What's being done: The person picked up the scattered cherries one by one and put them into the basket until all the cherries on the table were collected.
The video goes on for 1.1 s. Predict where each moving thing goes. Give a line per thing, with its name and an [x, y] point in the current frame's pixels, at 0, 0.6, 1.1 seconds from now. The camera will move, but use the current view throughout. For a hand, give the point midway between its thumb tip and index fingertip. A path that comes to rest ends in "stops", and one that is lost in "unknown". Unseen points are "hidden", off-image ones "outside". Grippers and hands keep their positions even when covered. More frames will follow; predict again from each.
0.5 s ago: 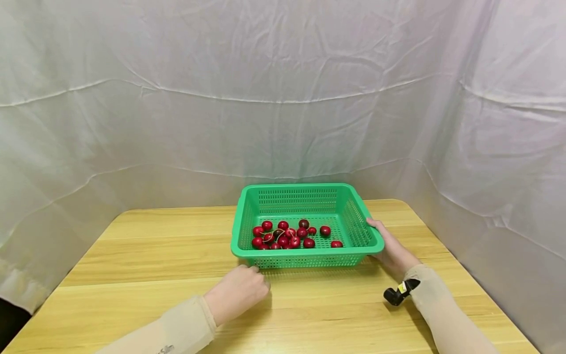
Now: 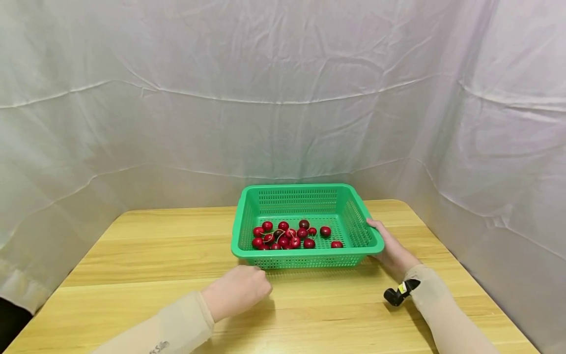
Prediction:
left hand: [259, 294] [285, 289] unknown

